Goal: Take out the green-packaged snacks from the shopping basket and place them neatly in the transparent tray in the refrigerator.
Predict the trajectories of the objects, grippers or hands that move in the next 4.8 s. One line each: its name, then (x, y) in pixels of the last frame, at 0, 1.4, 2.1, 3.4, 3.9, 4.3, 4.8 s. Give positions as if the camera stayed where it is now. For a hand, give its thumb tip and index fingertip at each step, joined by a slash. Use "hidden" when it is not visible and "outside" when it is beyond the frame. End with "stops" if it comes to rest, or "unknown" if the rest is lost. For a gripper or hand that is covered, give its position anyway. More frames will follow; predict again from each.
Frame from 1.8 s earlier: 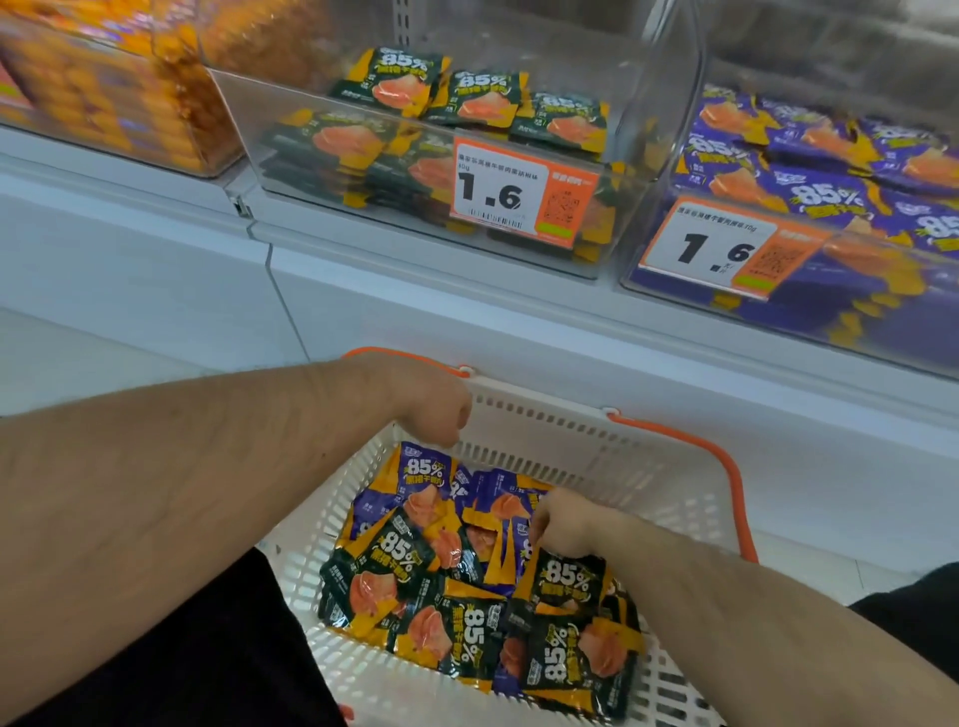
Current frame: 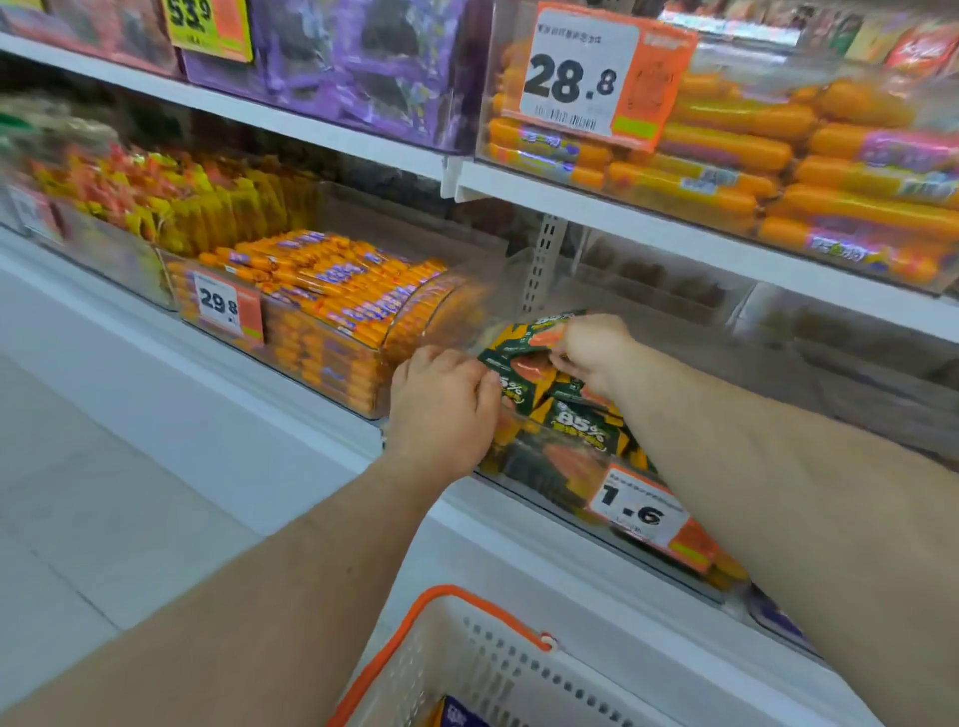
green snack packet: hidden outside outside (637, 408) (634, 345) (605, 373) (599, 376)
left hand: (486, 368)/(484, 390) (522, 724)/(502, 702) outside/(526, 714) (556, 390)/(568, 392) (531, 378)/(524, 359) (548, 407)/(528, 405) (543, 396)/(537, 406)
right hand: (551, 342)/(542, 336) (571, 677)/(593, 714) outside (663, 450)/(706, 426) (679, 346)/(666, 331) (622, 391)/(627, 383) (594, 409)/(628, 394)

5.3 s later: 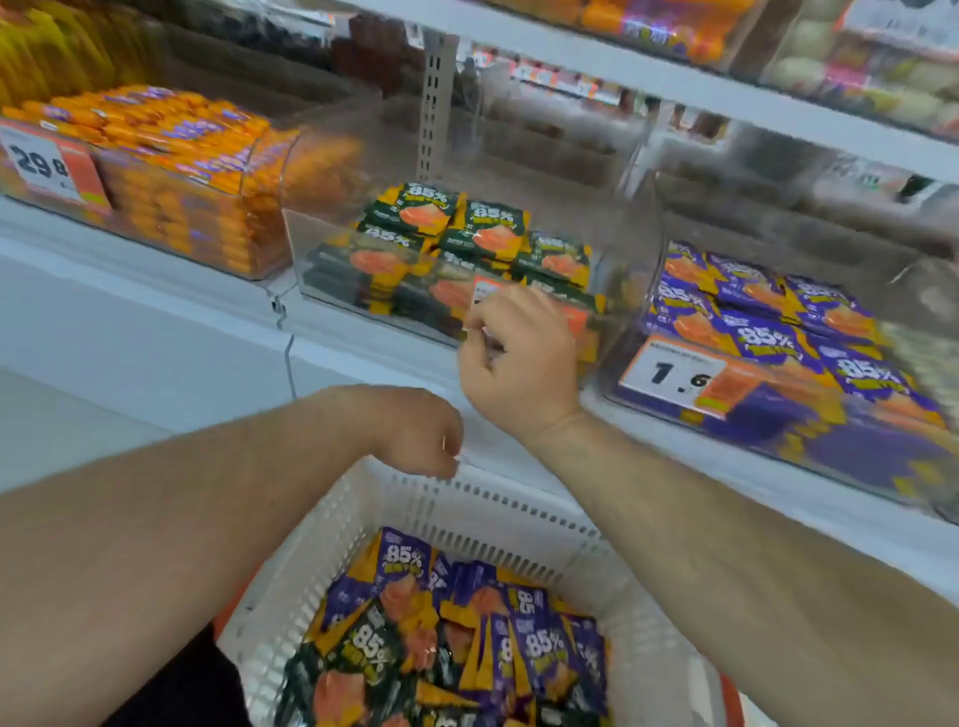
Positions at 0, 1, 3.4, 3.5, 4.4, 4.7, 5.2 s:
green snack packet: hidden (565, 717) hidden (540, 251) (559, 258) stops
green snack packet: (566, 718) (566, 718) (566, 718) (566, 718) (566, 718) (566, 718) outside
left hand: (458, 467)/(440, 460) (457, 541)/(453, 530) (454, 242)/(453, 254) (455, 242)/(454, 253) (447, 526)/(420, 530) (443, 566)/(426, 559) (460, 566)/(454, 558)
right hand: (481, 330)/(476, 329) (557, 670)/(545, 680) unknown

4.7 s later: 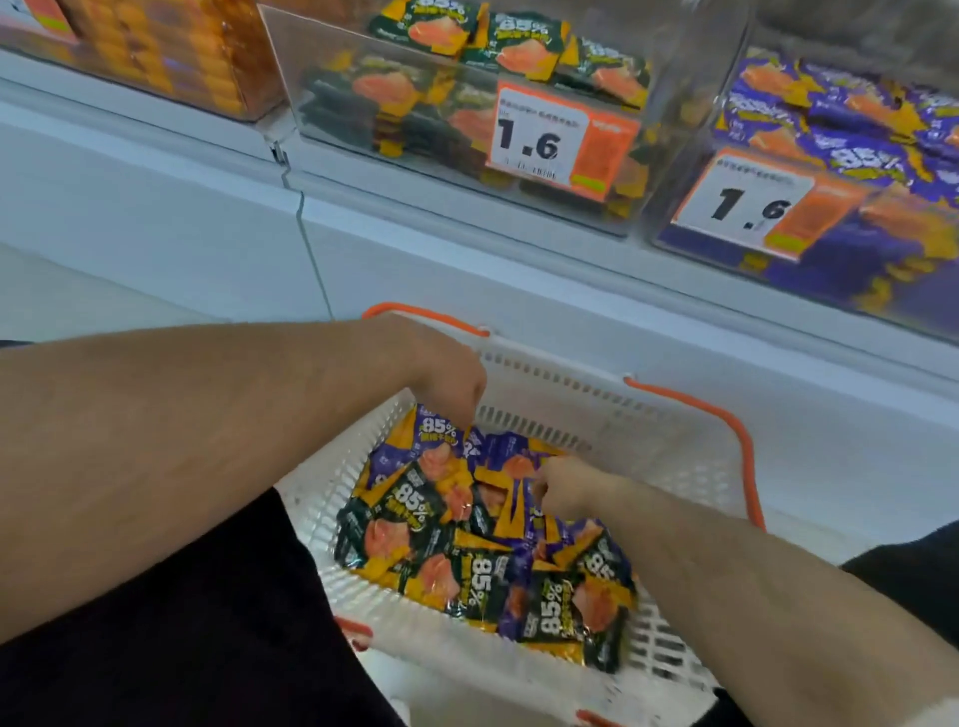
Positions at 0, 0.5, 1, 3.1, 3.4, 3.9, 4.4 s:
green snack packet: (575, 615) (577, 613) (500, 371) (381, 69) stops
green snack packet: (602, 562) (602, 562) (602, 562) (602, 562) (602, 562) (602, 562) (581, 562)
left hand: (472, 419)/(456, 415) (490, 420)/(484, 414) (481, 292)/(471, 283) (402, 150)/(410, 147) (451, 353)/(431, 365) (473, 420)/(459, 431) (481, 415)/(467, 427)
right hand: (555, 499)/(556, 513) (560, 561)/(548, 558) (519, 321)/(510, 310) outside/(434, 17) (486, 267)/(494, 299) (572, 530)/(582, 525) (584, 524)/(585, 530)

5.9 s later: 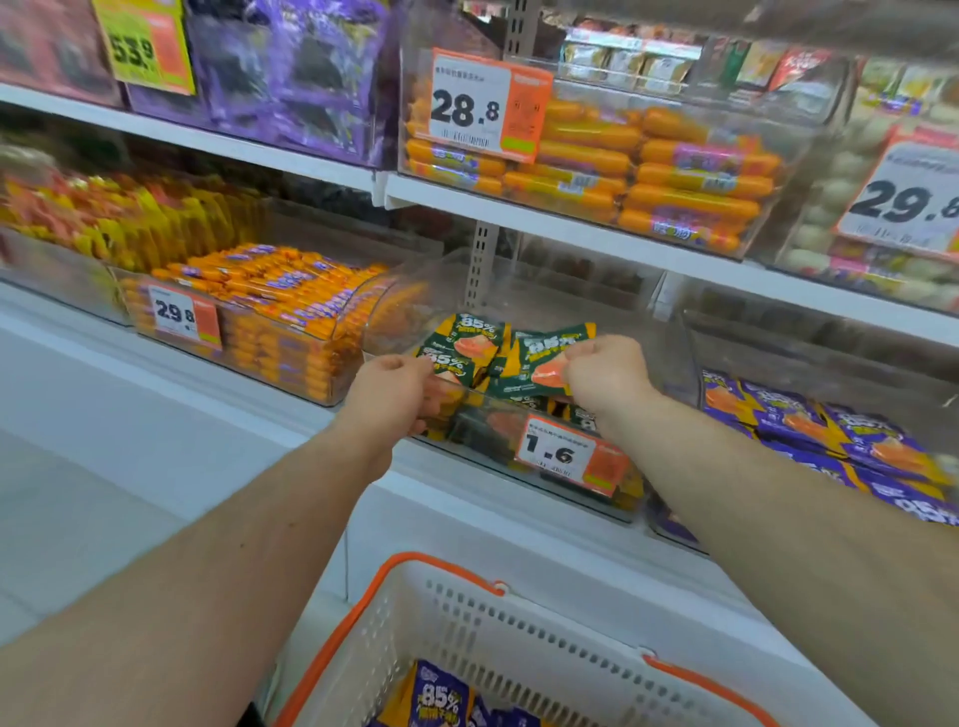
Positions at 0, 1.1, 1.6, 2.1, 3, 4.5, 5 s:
green snack packet: (542, 363) (510, 403) stops
green snack packet: outside outside outside outside (549, 386) (594, 411) (590, 423)
left hand: (430, 356)/(439, 369) (467, 564)/(450, 572) (478, 669)/(473, 666) (484, 660)/(477, 655) (510, 405)/(525, 405) (503, 443)/(511, 377) (449, 630)/(445, 623)
right hand: (554, 365)/(549, 360) (492, 509)/(488, 480) outside outside (582, 389)/(605, 374) (566, 413)/(567, 434) (498, 564)/(500, 574)

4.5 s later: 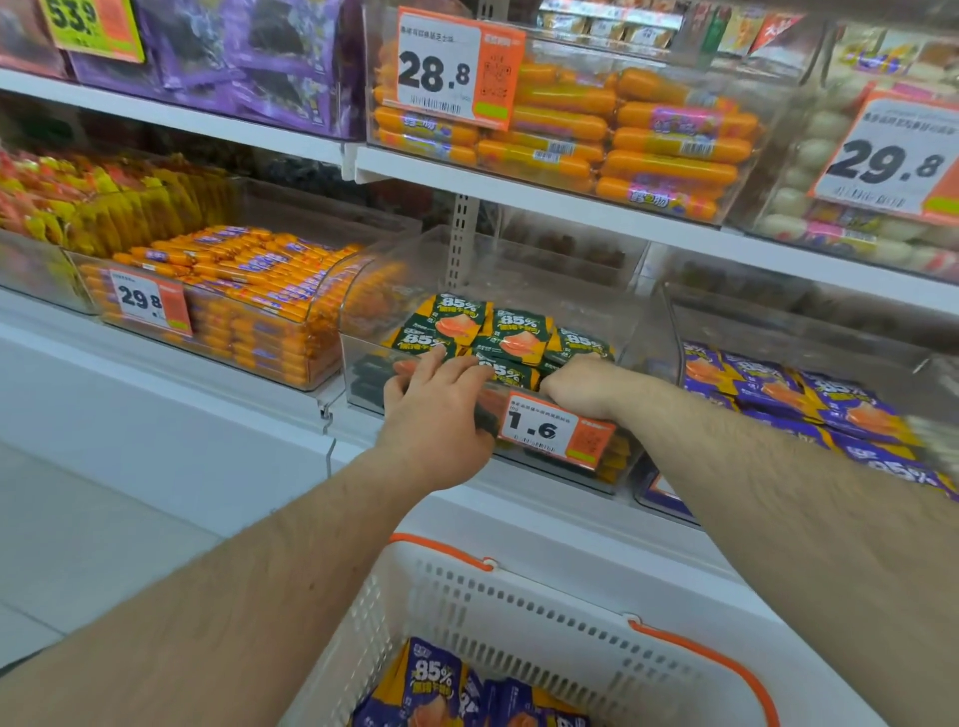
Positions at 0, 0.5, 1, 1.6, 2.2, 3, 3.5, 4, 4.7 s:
green snack packet: outside outside outside (470, 651) (455, 486) (472, 301) (446, 312) stops
left hand: (486, 421)/(492, 355) (437, 607)/(433, 602) (445, 633)/(439, 634) (463, 578)/(465, 545) (434, 428)/(440, 418) (432, 351)/(408, 322) (431, 346)/(429, 337) (431, 326)/(406, 334) (440, 612)/(405, 599)
right hand: (550, 390)/(551, 410) (485, 542)/(487, 551) outside (496, 597)/(494, 600) (507, 484)/(510, 456) (496, 331)/(492, 300) (445, 330)/(457, 321) (446, 311)/(466, 325) (454, 575)/(458, 598)

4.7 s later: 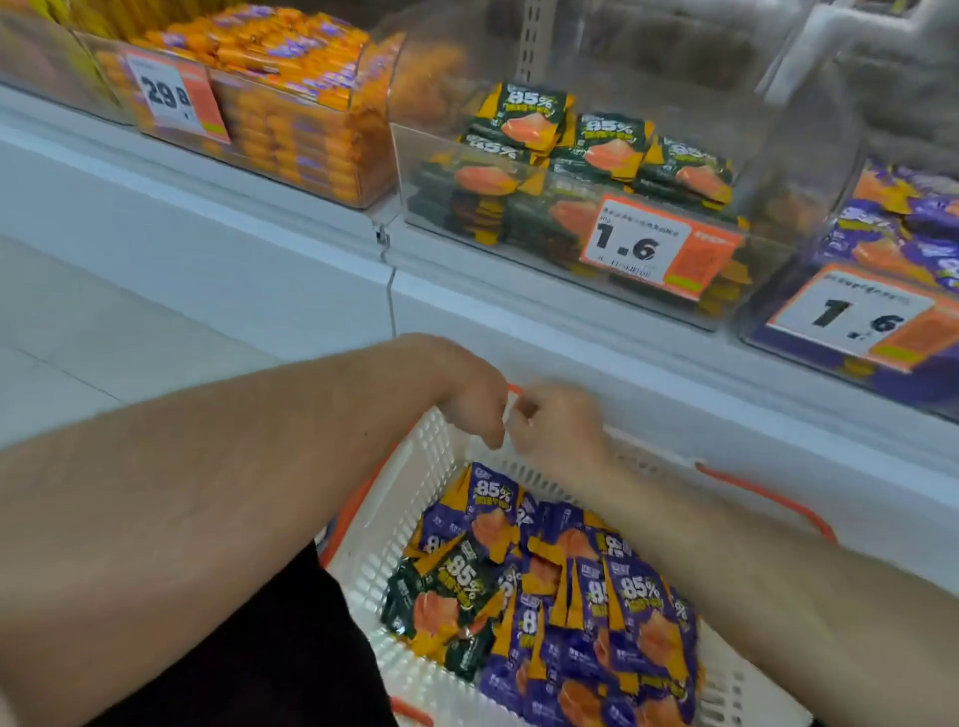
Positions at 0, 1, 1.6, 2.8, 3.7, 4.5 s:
green snack packet: (444, 598) (456, 599) (532, 426) (609, 130) hidden (596, 152)
left hand: (506, 437)/(471, 424) (493, 457)/(484, 440) (504, 433)/(494, 420) (554, 171)/(551, 150) (533, 289)/(510, 296) (489, 472)/(472, 460)
right hand: (519, 408)/(523, 429) (481, 581)/(472, 569) (535, 376)/(528, 370) (624, 137)/(638, 104) (591, 95)/(584, 103) (491, 609)/(485, 597)

